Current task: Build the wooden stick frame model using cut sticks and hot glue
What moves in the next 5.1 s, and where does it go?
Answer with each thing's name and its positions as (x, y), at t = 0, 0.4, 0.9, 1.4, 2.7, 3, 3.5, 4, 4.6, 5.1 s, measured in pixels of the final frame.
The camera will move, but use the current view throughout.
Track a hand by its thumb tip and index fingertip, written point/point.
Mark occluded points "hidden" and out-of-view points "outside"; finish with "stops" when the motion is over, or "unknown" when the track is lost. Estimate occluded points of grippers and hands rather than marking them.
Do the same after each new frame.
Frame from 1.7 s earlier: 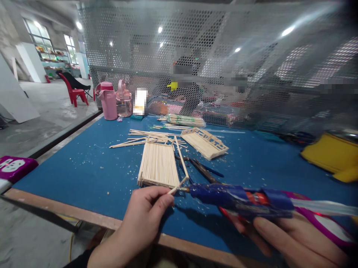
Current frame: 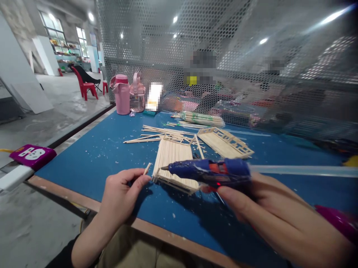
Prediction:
blue hot glue gun: (213, 172) (204, 168) (204, 169) (203, 170) (203, 173) (204, 172) (267, 123) (229, 135) (233, 141) (233, 141)
short cut wooden stick: (147, 170) (147, 171) (147, 172) (148, 173) (147, 173) (148, 173) (147, 174) (156, 181) (189, 180) (193, 181)
left hand: (147, 176)/(148, 173) (147, 176)/(149, 175) (148, 177)/(149, 176) (147, 177)/(149, 176) (147, 178)/(149, 177) (147, 177)/(149, 176) (147, 179)/(148, 177) (154, 185)/(156, 181) (188, 177)/(184, 176) (189, 178)/(188, 176)
right hand: (218, 186)/(236, 218) (208, 179)/(230, 212) (207, 180)/(216, 198) (207, 182)/(196, 179) (206, 186)/(194, 177) (207, 182)/(197, 179) (261, 132)/(265, 127) (231, 140)/(232, 139) (226, 170)/(220, 173) (210, 190)/(209, 190)

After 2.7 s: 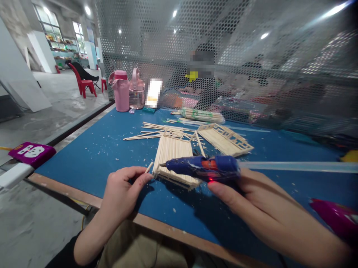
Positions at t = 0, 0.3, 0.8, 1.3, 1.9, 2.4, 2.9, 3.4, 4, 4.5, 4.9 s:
blue hot glue gun: (205, 168) (206, 167) (269, 118) (229, 131) (233, 137) stops
short cut wooden stick: (148, 169) (149, 169) (148, 170) (158, 177) (191, 176) (194, 177) (195, 178) (195, 178) (195, 177) (182, 171) (167, 164)
left hand: (149, 174)/(150, 173) (149, 174)/(150, 172) (148, 175)/(149, 173) (155, 181)/(157, 177) (189, 172)/(185, 172) (190, 174)/(190, 172) (191, 173)/(190, 172) (191, 172)/(191, 172) (191, 173)/(190, 171) (154, 170)/(145, 149) (156, 170)/(156, 164)
right hand: (208, 181)/(195, 172) (209, 177)/(199, 174) (263, 127)/(267, 122) (232, 136)/(233, 135) (227, 166)/(221, 168) (211, 185)/(210, 185) (209, 186)/(210, 184) (216, 187)/(211, 178) (211, 184)/(210, 177) (242, 180)/(246, 170) (171, 169)/(175, 170)

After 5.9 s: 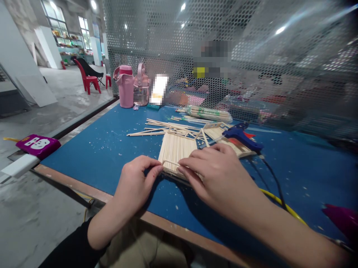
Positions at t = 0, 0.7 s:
short cut wooden stick: (173, 163) (183, 168)
right hand: (183, 164)/(180, 170) (251, 155)/(240, 145)

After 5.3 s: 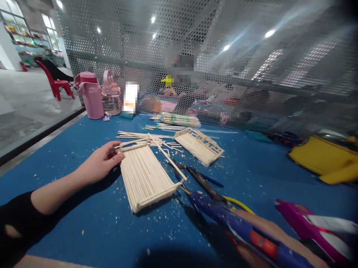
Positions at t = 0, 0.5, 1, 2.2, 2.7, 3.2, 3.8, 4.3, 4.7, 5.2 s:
blue hot glue gun: hidden hidden hidden hidden (256, 183) (245, 182) (219, 172) (217, 171) (223, 171) (257, 184)
wooden stick frame model with plain rails: (147, 173) (146, 174) (143, 174) (145, 200) (151, 208) (157, 214) (155, 215) (154, 216) (156, 215) (143, 192)
left hand: (125, 154)/(124, 145) (126, 154)/(125, 147) (125, 156)/(121, 161) (116, 209)/(107, 190) (120, 213)/(119, 189) (126, 214)/(127, 190) (129, 215)/(127, 192) (129, 216)/(127, 193) (128, 216)/(127, 192) (114, 206)/(108, 180)

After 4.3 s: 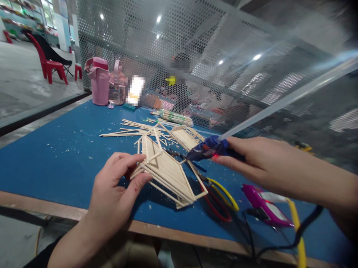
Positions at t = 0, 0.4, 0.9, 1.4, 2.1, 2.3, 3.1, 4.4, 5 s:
blue hot glue gun: (210, 150) (214, 150) (235, 159) (226, 187) (257, 192) (277, 195) (266, 187) (257, 181) (273, 172)
wooden stick frame model with plain rails: (167, 172) (167, 172) (150, 165) (147, 165) (154, 154) (156, 159) (158, 162) (156, 161) (150, 159)
left hand: (147, 173)/(146, 158) (146, 172)/(144, 158) (129, 171)/(120, 154) (130, 165)/(123, 154) (118, 154)/(120, 148) (115, 157)/(123, 150) (119, 160)/(125, 154) (117, 161)/(122, 154) (130, 185)/(118, 167)
right hand: (213, 154)/(222, 159) (217, 155)/(227, 159) (241, 169)/(226, 164) (235, 200)/(216, 191) (258, 206)/(233, 192) (275, 208)/(243, 189) (263, 197)/(238, 185) (252, 189)/(232, 173) (271, 182)/(244, 174)

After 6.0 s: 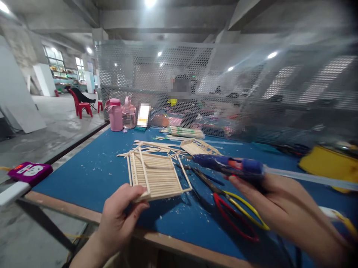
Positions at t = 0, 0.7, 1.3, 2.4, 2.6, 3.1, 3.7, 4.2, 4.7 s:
blue hot glue gun: (230, 167) (212, 161) (214, 161) (222, 163) (219, 163) (217, 164) (236, 166) (223, 176) (231, 182)
wooden stick frame model with plain rails: (157, 173) (155, 175) (155, 177) (156, 178) (156, 178) (157, 179) (156, 179) (160, 178) (156, 181)
left hand: (145, 205)/(144, 193) (144, 211)/(144, 196) (141, 206)/(146, 197) (140, 204)/(142, 194) (140, 205)/(144, 195) (141, 206)/(144, 196) (138, 202)/(140, 192) (134, 198)/(130, 184) (124, 184)/(124, 176)
right hand: (229, 173)/(222, 171) (211, 167)/(216, 179) (211, 169)/(215, 178) (223, 172)/(219, 175) (219, 172)/(220, 181) (215, 171)/(220, 181) (229, 173)/(224, 177) (226, 176)/(213, 187) (237, 185)/(217, 195)

